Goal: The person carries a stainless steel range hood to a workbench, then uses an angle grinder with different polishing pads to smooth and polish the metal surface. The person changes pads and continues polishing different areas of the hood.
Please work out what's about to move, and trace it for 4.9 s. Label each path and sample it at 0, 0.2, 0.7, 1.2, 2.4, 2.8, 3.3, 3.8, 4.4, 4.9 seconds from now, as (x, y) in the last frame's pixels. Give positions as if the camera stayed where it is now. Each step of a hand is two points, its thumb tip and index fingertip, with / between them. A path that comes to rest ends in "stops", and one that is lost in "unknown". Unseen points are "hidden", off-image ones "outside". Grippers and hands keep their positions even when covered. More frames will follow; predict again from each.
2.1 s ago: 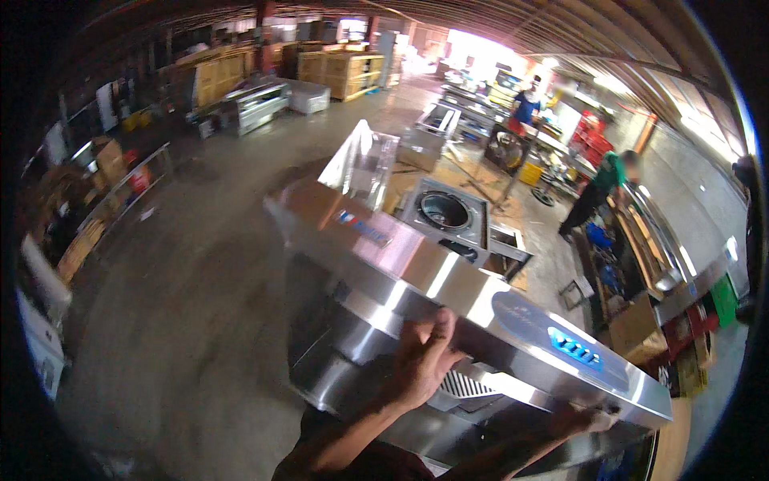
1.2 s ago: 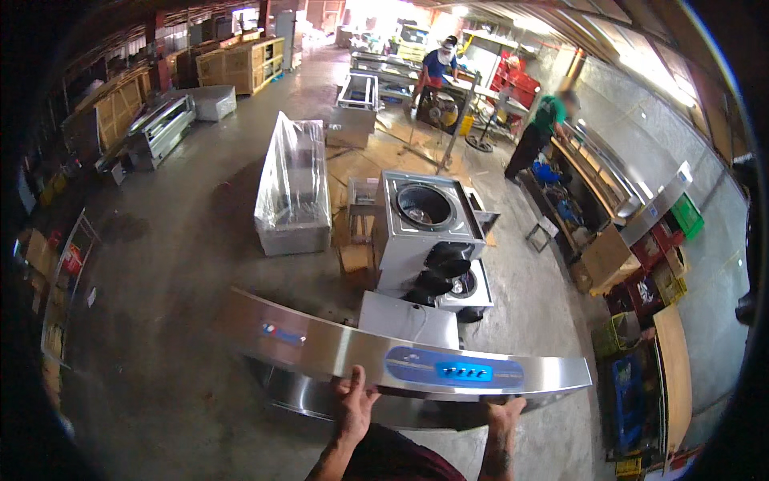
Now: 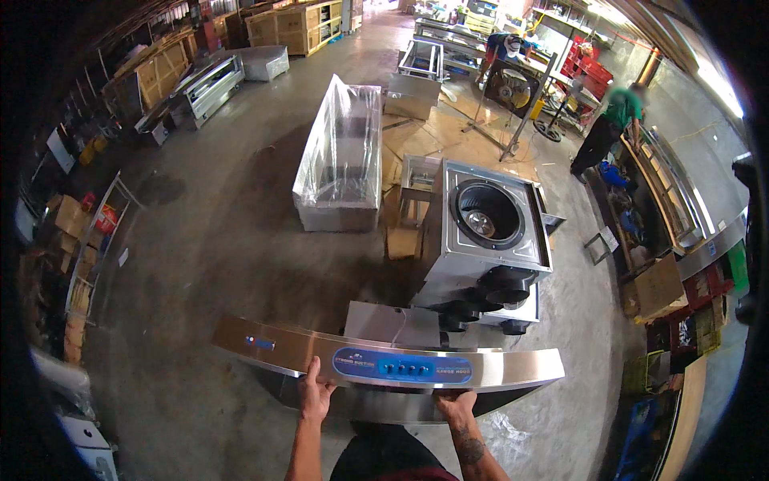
steel range hood with blue buttons: (387, 373) (384, 367) (382, 388) (382, 389) (377, 373) (356, 373) (337, 352) (332, 354) stops
left hand: (316, 358)/(321, 355) (310, 354)/(317, 354) (308, 393)/(317, 389) (309, 390)/(316, 386) (300, 363)/(311, 363) (278, 370)/(287, 367) (253, 340)/(265, 340) (247, 336)/(256, 337) (248, 343)/(257, 343) (252, 343)/(260, 344)
right hand: (467, 375)/(458, 365) (461, 372)/(452, 365) (456, 402)/(444, 391) (454, 411)/(444, 402) (442, 395)/(433, 382) (426, 392)/(414, 382) (400, 365)/(386, 353) (390, 376)/(377, 366) (385, 380)/(372, 371) (381, 388)/(367, 383)

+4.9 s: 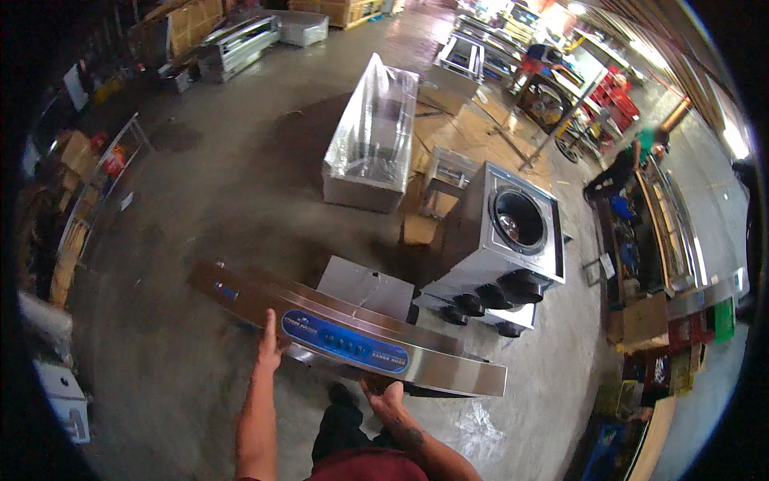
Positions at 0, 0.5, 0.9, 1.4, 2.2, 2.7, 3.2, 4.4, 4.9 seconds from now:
left hand: (271, 313)/(274, 316) (350, 454)/(344, 454) outside outside unknown
right hand: (393, 371)/(379, 366) (459, 426)/(453, 420) (442, 429)/(444, 425) outside unknown

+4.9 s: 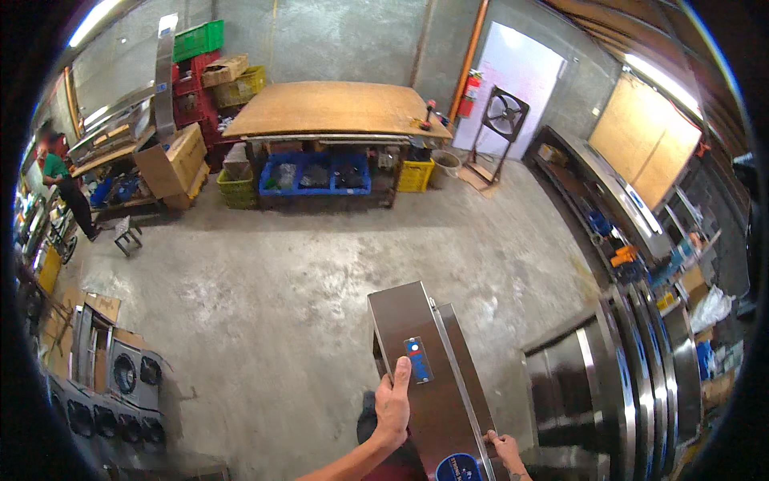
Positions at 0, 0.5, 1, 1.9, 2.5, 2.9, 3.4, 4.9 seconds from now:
steel range hood shell with empty button slot: (435, 391) (329, 235) (257, 129) (262, 108) (324, 132) (300, 155) (290, 129) (315, 125)
left hand: (401, 359)/(412, 376) (240, 182)/(259, 182) (171, 142)/(177, 142) (180, 124)/(181, 125) unknown
right hand: (489, 433)/(495, 443) (428, 251)/(440, 264) (347, 91)/(361, 99) (303, 69)/(317, 72) (297, 76)/(309, 79) (304, 58)/(311, 54) (403, 177)/(398, 197) (380, 132)/(376, 140)

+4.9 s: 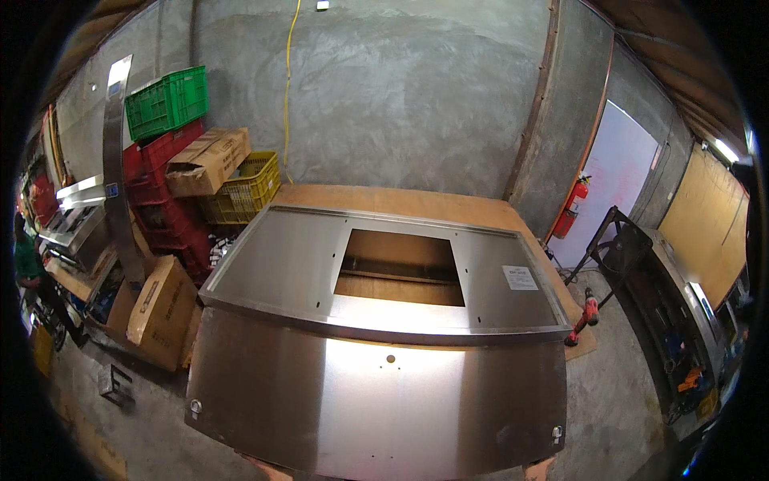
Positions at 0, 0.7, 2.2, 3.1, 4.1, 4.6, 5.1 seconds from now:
steel range hood shell with empty button slot: (384, 349) (397, 310) (363, 310) stops
red cordless drill: (585, 316) (585, 316) (602, 364) (505, 451) (350, 399) (341, 359) (348, 333)
yellow-handled pliers and screwdriver: (552, 325) (552, 325) (549, 326) outside (320, 461) (305, 461) (313, 476)
left hand: (247, 429)/(257, 417) (279, 406)/(292, 406) (553, 337)/(542, 329) outside (314, 459)/(323, 459) (298, 457)/(305, 457) (306, 477)/(311, 475)
right hand: (523, 408)/(510, 411) (515, 400)/(508, 404) (596, 369)/(594, 369) (510, 460)/(508, 457) (348, 400)/(346, 395) (341, 357)/(337, 351) (344, 339)/(344, 335)

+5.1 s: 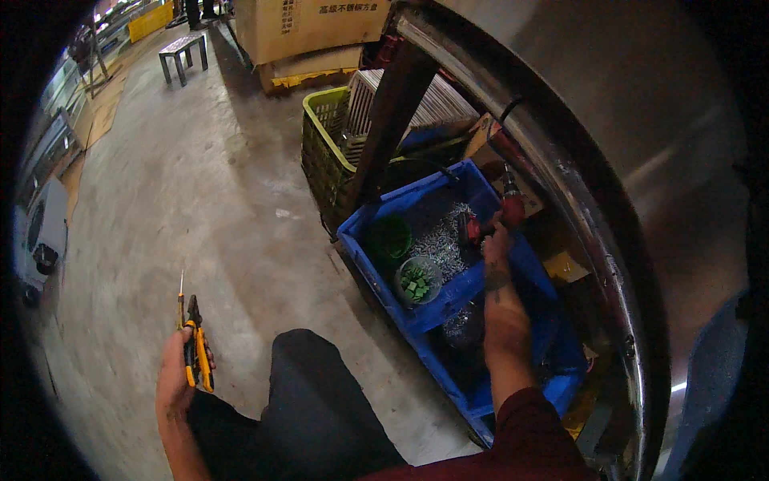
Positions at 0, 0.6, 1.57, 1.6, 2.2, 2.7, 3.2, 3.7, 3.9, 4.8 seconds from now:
red cordless drill: (500, 214) (496, 221) (512, 240) (512, 240) (512, 240) (512, 240) (512, 240) hidden hidden hidden
left hand: (180, 331)/(196, 340) (190, 326)/(204, 335) (402, 401)/(407, 379) (390, 389)/(395, 368) (464, 220)/(486, 201) (488, 151)/(529, 143) (462, 93)/(516, 103) (431, 114)/(456, 94) (379, 94)/(395, 64) (397, 101)/(414, 80)
right hand: (477, 221)/(480, 217) (518, 213)/(513, 205) (456, 363)/(458, 354) (452, 370)/(455, 359) (463, 385)/(475, 376) (472, 432)/(480, 428) outside (517, 449)/(511, 449) (529, 422)/(525, 420) (511, 463)/(500, 460)

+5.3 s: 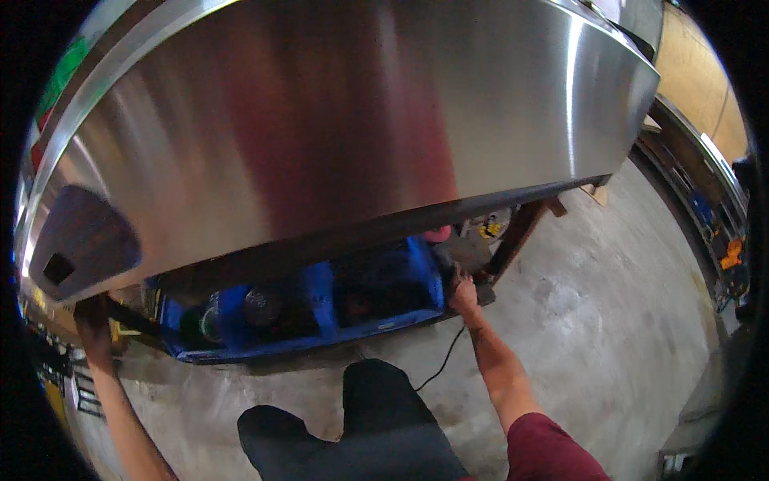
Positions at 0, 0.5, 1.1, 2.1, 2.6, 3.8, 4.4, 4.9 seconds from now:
green corded angle grinder with red pad: (447, 262) (468, 269) (476, 404) hidden hidden hidden hidden hidden
left hand: (106, 293)/(104, 278) (102, 282)/(102, 262) (144, 334)/(158, 333) unknown
right hand: (459, 285)/(470, 262) (465, 305)/(488, 281) (481, 464)/(512, 426) unknown

